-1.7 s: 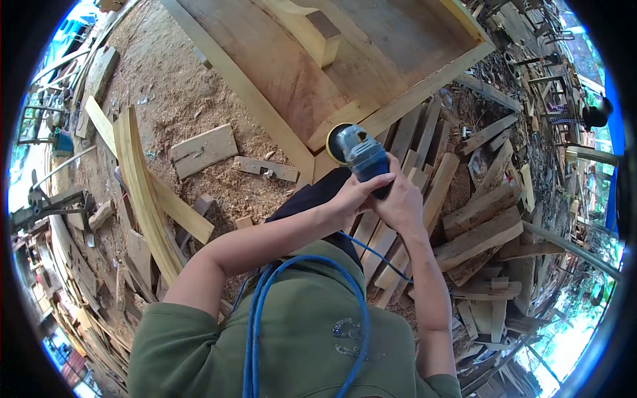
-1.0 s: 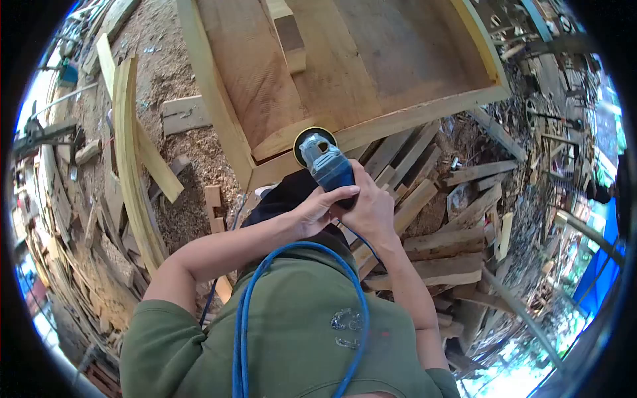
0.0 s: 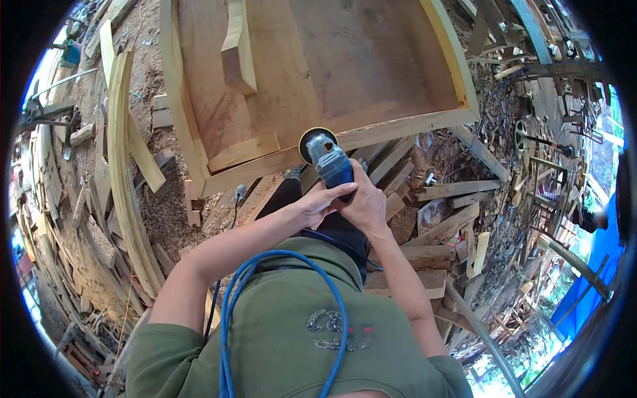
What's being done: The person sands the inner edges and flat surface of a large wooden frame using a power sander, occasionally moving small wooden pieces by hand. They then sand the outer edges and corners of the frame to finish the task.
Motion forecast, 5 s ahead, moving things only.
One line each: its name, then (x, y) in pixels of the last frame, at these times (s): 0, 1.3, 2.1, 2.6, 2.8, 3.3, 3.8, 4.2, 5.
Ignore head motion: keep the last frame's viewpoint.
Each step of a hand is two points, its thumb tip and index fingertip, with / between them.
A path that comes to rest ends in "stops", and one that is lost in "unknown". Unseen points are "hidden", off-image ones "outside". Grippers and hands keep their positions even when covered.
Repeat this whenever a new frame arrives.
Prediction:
blue corded power sander: (331, 163) (478, 132) (483, 111) (475, 63) (478, 68) (481, 83) (474, 42) (493, 100) (470, 27)
left hand: (354, 184)/(354, 176) (476, 159)/(469, 155) (466, 142)/(459, 133) (463, 122)/(460, 105) (451, 126)/(452, 110) (456, 125)/(454, 109) (484, 119)/(481, 111) (502, 105)/(502, 101) (481, 22)/(473, 24)
right hand: (336, 197)/(353, 159) (471, 147)/(489, 141) (476, 125)/(495, 117) (476, 81)/(485, 68) (480, 88)/(487, 69) (485, 106)/(491, 85) (483, 61)/(480, 41) (507, 115)/(496, 90) (488, 40)/(473, 19)

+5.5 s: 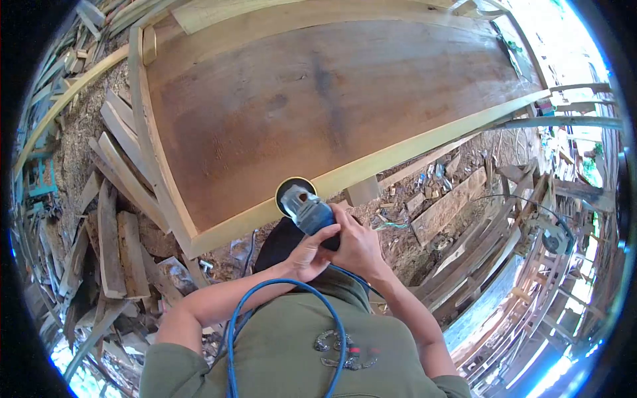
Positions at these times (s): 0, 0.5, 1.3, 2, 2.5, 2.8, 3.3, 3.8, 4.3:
blue corded power sander: (312, 213) (335, 197) (389, 164) (415, 156) (394, 169) (456, 140) (477, 129) (477, 133) (504, 120)
left hand: (335, 227)/(339, 223) (365, 196)/(367, 191) (415, 156)/(407, 151) (443, 152)/(431, 146) (411, 164)/(410, 155) (478, 139)/(471, 135) (496, 137)/(491, 136) (494, 138)/(488, 138) (495, 130)/(486, 128)
right hand: (327, 250)/(335, 204) (369, 217)/(353, 181) (416, 179)/(402, 147) (438, 177)/(425, 141) (422, 185)/(405, 148) (471, 160)/(464, 129) (491, 152)/(487, 123) (486, 156)/(482, 126) (508, 137)/(512, 118)

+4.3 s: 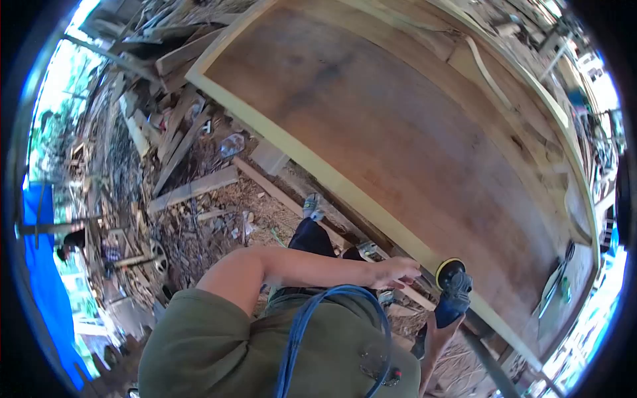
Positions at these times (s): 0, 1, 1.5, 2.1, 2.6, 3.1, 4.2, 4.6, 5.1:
blue corded power sander: (453, 296) (386, 229) (438, 284) (454, 311) (475, 327) (503, 344) (489, 342) (454, 381) outside
left hand: (419, 274)/(420, 270) (394, 256)/(394, 250) (426, 311)/(427, 307) (439, 329)/(438, 327) (455, 346)/(459, 340) (480, 360)/(485, 345) (475, 346)/(472, 349) (455, 376)/(456, 372) outside/(461, 393)
right hand: (433, 312)/(464, 308) (378, 265)/(406, 234) (411, 305)/(445, 296) (434, 325)/(460, 320) (459, 337)/(477, 337) (491, 349)/(501, 353) (474, 352)/(489, 350) (442, 384)/(445, 386) outside

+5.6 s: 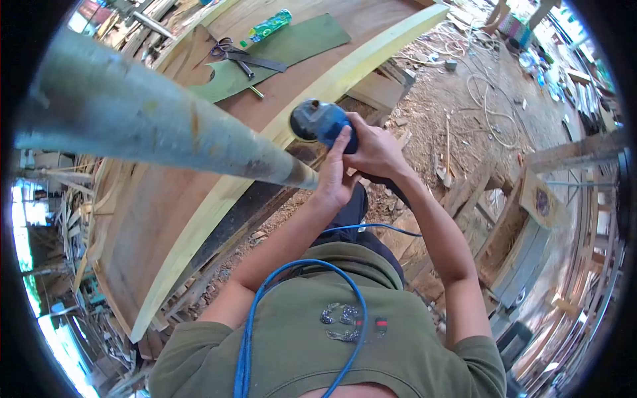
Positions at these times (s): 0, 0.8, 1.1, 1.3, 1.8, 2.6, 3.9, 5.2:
blue corded power sander: (329, 124) (273, 112) (306, 85) (334, 62) (401, 18) (453, 2) outside outside
left hand: (343, 130)/(350, 134) (282, 108)/(292, 101) (318, 77)/(321, 77) (346, 54)/(344, 58) (417, 12)/(409, 21) (469, 3)/(461, 8) outside outside
right hand: (340, 154)/(348, 120) (299, 111)/(285, 96) (334, 84)/(316, 70) (360, 61)/(342, 50) (425, 26)/(406, 11) (468, 11)/(461, 0) outside outside

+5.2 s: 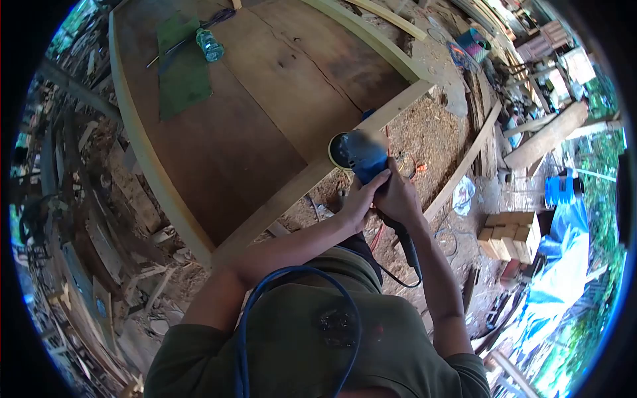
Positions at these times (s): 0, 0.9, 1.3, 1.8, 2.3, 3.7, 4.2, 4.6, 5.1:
blue corded power sander: (365, 158) (443, 86) (433, 96) (373, 135) (265, 225) (430, 105) (445, 94) (423, 57) (423, 55)
left hand: (385, 170)/(380, 168) (461, 90)/(454, 93) (453, 104)/(443, 104) (406, 139)/(396, 137) (290, 216)/(296, 207) (452, 111)/(444, 116) (463, 101)/(455, 106) (438, 60)/(433, 65) (438, 51)/(435, 55)
right hand: (371, 188)/(387, 161) (448, 105)/(453, 93) (443, 118)/(445, 97) (397, 162)/(387, 126) (304, 230)/(266, 202) (442, 131)/(442, 104) (453, 116)/(456, 93) (434, 75)/(432, 56) (442, 65)/(424, 44)

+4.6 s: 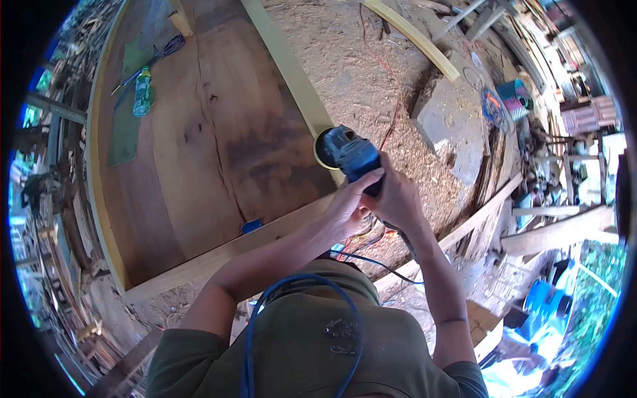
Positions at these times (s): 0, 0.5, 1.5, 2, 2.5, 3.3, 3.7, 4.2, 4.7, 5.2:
blue corded power sander: (356, 157) (358, 152) (349, 124) (296, 36) (298, 50) outside outside outside outside outside
left hand: (377, 171)/(376, 170) (386, 152)/(389, 152) (357, 101)/(354, 106) (305, 18)/(302, 26) (300, 29)/(300, 37) outside outside outside outside outside
right hand: (360, 195)/(378, 156) (384, 178)/(373, 131) (378, 111)/(341, 103) (322, 31)/(302, 24) (325, 39)/(292, 38) outside outside outside outside outside

